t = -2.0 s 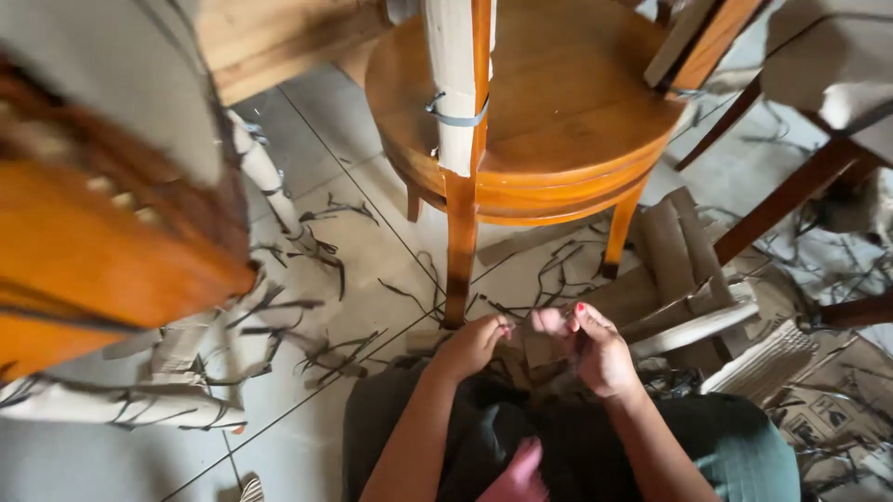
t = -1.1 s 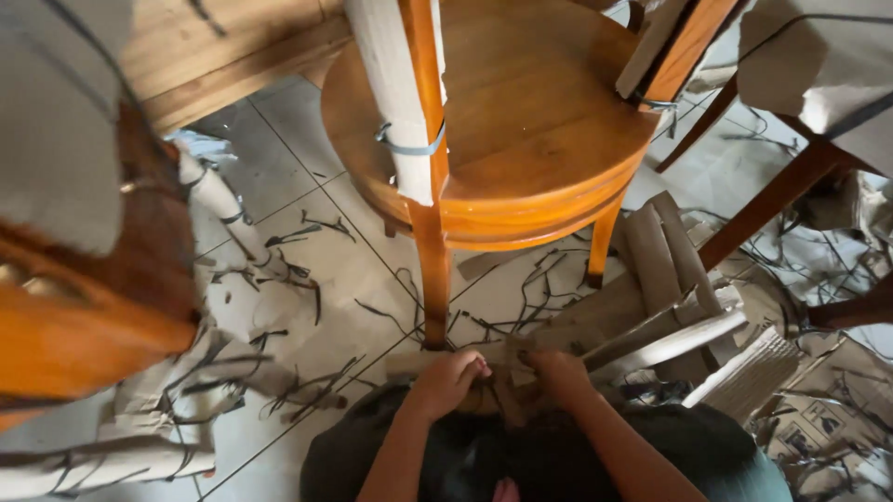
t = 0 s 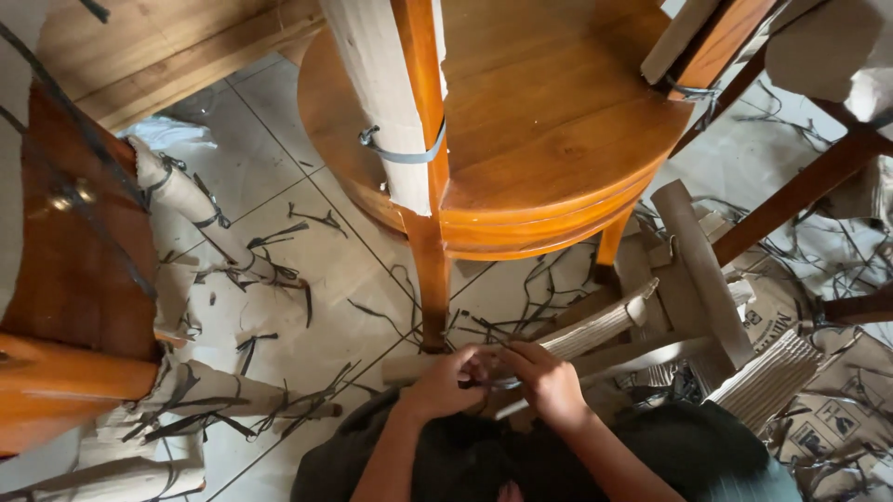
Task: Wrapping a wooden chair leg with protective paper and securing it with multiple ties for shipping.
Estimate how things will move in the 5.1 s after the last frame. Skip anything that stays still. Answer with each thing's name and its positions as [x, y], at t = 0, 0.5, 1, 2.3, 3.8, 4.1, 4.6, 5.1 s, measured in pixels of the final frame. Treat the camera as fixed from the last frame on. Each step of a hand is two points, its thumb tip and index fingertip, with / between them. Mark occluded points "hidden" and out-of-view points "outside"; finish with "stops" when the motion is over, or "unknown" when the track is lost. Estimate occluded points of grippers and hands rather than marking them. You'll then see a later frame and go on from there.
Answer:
corrugated cardboard strip: [579, 336] [564, 332] [491, 320] [558, 368] [476, 321] [477, 315] [475, 295] [470, 294]
left hand: [482, 393]/[497, 353] [487, 398]/[504, 377] [502, 394]/[501, 325] [449, 319]/[439, 286] [448, 378]/[449, 374] [448, 379]/[452, 390] [439, 385]/[433, 396] [449, 403]/[440, 397]
right hand: [522, 374]/[500, 351] [497, 401]/[488, 386] [476, 452]/[474, 455] [504, 355]/[496, 342] [476, 330]/[469, 324] [477, 329]/[471, 322] [476, 317]/[479, 315] [473, 322]/[483, 320]

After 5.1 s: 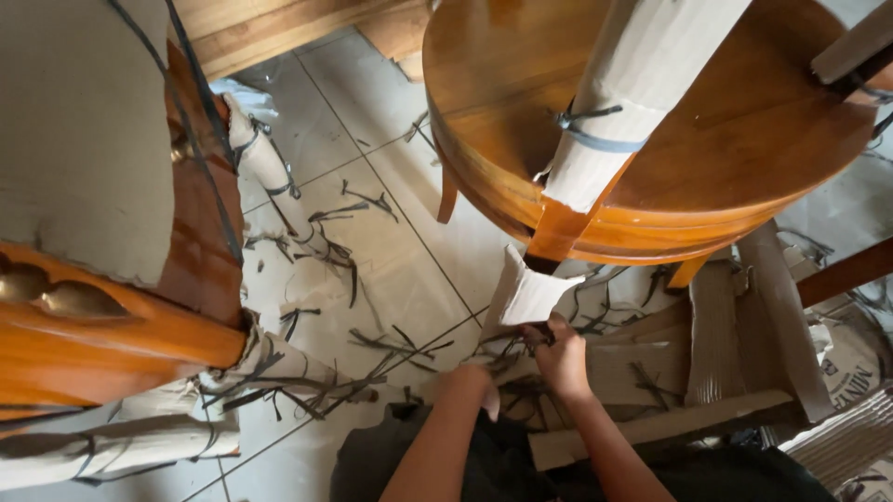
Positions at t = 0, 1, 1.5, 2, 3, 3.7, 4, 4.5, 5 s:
corrugated cardboard strip: [523, 298] [521, 305] [531, 306] [541, 271] [519, 288] stops
black plastic tie string: hidden hidden [517, 337] [538, 320] [547, 323] [560, 342] [562, 321] [686, 347] [597, 317]
left hand: [491, 408]/[479, 399] [489, 448]/[474, 445] [495, 343]/[482, 349] [545, 295]/[514, 276] [502, 314]/[514, 308] [556, 331]/[547, 339] [535, 299]/[537, 297] [493, 274]/[496, 266] [481, 243]/[497, 235]
right hand: [525, 328]/[535, 327] [533, 332]/[528, 325] [541, 332]/[558, 310] [548, 344]/[551, 330] [579, 336]/[569, 330] [566, 361]/[550, 343] [590, 343]/[582, 342] [687, 350]/[682, 339] [578, 280]/[573, 279]

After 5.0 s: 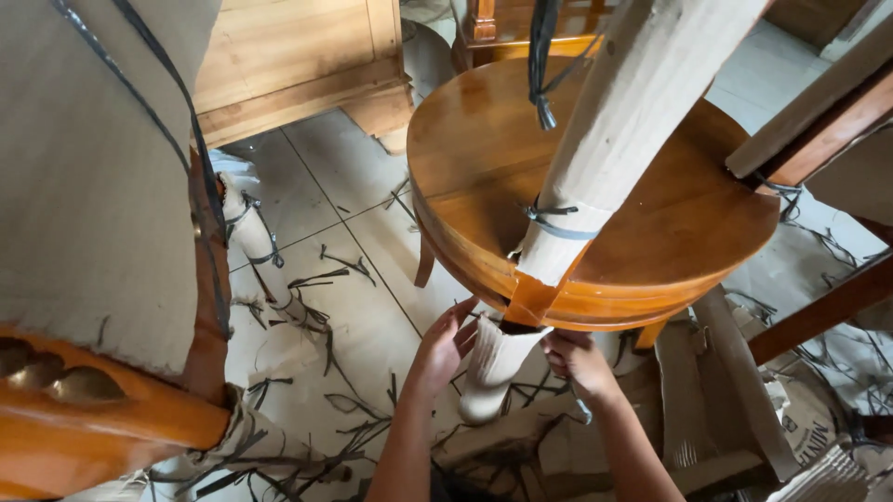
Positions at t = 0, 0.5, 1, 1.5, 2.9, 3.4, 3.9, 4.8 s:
corrugated cardboard strip: [493, 365] [493, 365] [493, 365] [495, 337] [507, 354] [497, 354] [493, 368] [477, 372]
black plastic tie string: [569, 379] [478, 325] [481, 324] [498, 336] [521, 383] [531, 349] [519, 342] [517, 353]
left hand: [456, 308]/[472, 300] [437, 321]/[437, 304] [449, 333]/[456, 324] [496, 370]/[517, 394] [515, 343]/[532, 343] [523, 351]/[531, 350] [495, 341]/[514, 336] [510, 346]/[517, 350]
right hand: [550, 342]/[545, 341] [553, 364]/[564, 357] [497, 332]/[515, 371] [503, 338]/[509, 358] [537, 391]/[529, 386] [538, 372]/[531, 354] [537, 361]/[519, 351] [521, 350]/[516, 349]

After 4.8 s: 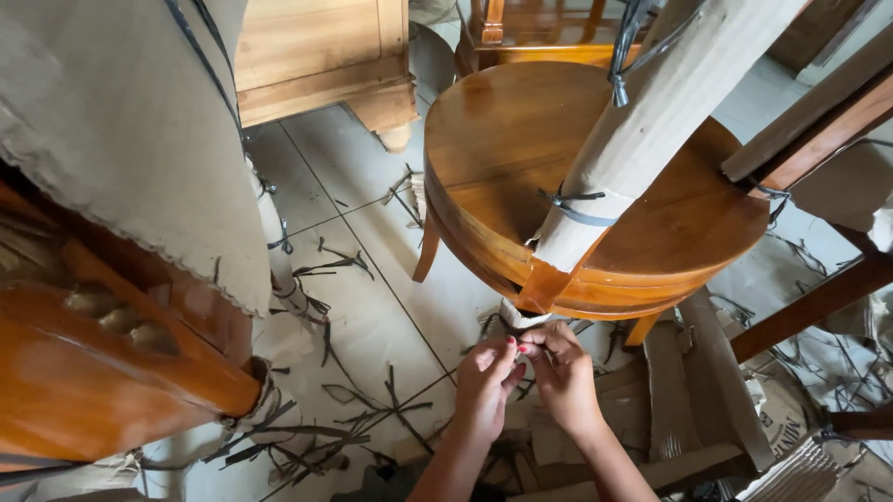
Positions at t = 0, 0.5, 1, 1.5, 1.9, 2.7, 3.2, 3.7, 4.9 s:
corrugated cardboard strip: [513, 329] [513, 329] [513, 329] [513, 329] [513, 329] [513, 329] [513, 329] [527, 354] [534, 324]
black plastic tie string: [519, 347] [503, 345] [505, 336] [490, 341] [495, 335] [499, 332] [517, 331] [526, 339] [530, 327]
left hand: [513, 341]/[519, 345] [456, 345]/[474, 348] [501, 408]/[501, 420] [496, 355]/[497, 354] [504, 333]/[501, 337] [494, 323]/[491, 334] [495, 331]/[498, 336] [524, 334]/[519, 341] [510, 332]/[507, 341]
right hand: [524, 344]/[519, 343] [521, 344]/[521, 339] [517, 344]/[517, 342] [517, 343]/[515, 344] [526, 349]/[525, 346] [553, 377]/[538, 370] [550, 343]/[546, 354] [545, 351]/[538, 353] [547, 351]/[543, 343]

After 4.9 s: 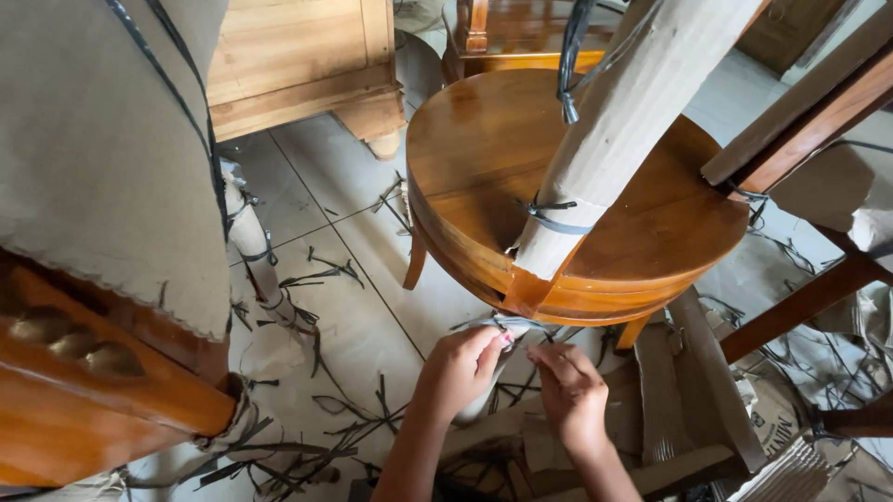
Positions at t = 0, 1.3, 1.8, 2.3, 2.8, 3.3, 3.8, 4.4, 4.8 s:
black plastic tie string: [516, 335] [509, 345] [509, 348] [507, 351] [503, 349] [500, 344] stops
left hand: [496, 340]/[493, 349] [497, 349]/[502, 340] [498, 348]/[500, 346] [492, 348]/[497, 349] [486, 349]/[493, 348] [476, 344]/[473, 331] [468, 337]/[444, 347] [481, 407]/[459, 380] [483, 423]/[461, 403]
right hand: [533, 358]/[530, 351] [509, 354]/[500, 348] [515, 359]/[505, 353] [510, 361]/[506, 357] [516, 358]/[506, 353] [519, 358]/[510, 356] [537, 349]/[532, 352] [538, 469]/[553, 476] [492, 460]/[488, 452]

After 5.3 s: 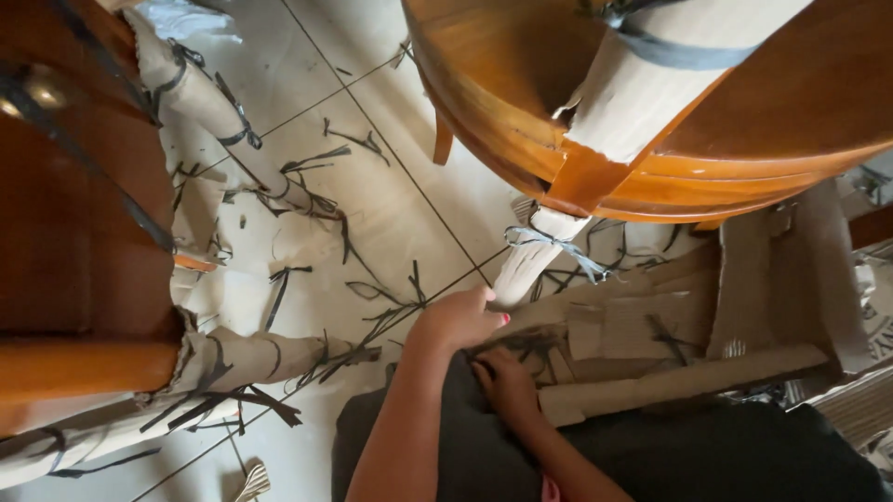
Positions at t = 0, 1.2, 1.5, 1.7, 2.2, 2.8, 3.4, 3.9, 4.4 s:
black plastic tie string: hidden [645, 395] [555, 386] [546, 347] [644, 328] [567, 272] [567, 264] [503, 263] [502, 251]
left hand: [505, 316]/[487, 300] [529, 327]/[515, 344] [540, 369]/[527, 382] [520, 328]/[512, 347] [500, 287]/[495, 277] [500, 270]/[493, 267] [477, 226]/[492, 217] [488, 266]/[495, 266] [502, 268]/[507, 241]
right hand: [477, 368]/[475, 362] [646, 343]/[654, 376] [626, 440]/[644, 422] [569, 353]/[584, 352] [621, 334]/[632, 346] [627, 296]/[617, 294] [554, 258]/[552, 264] [545, 266]/[547, 262] [551, 262]/[553, 266]

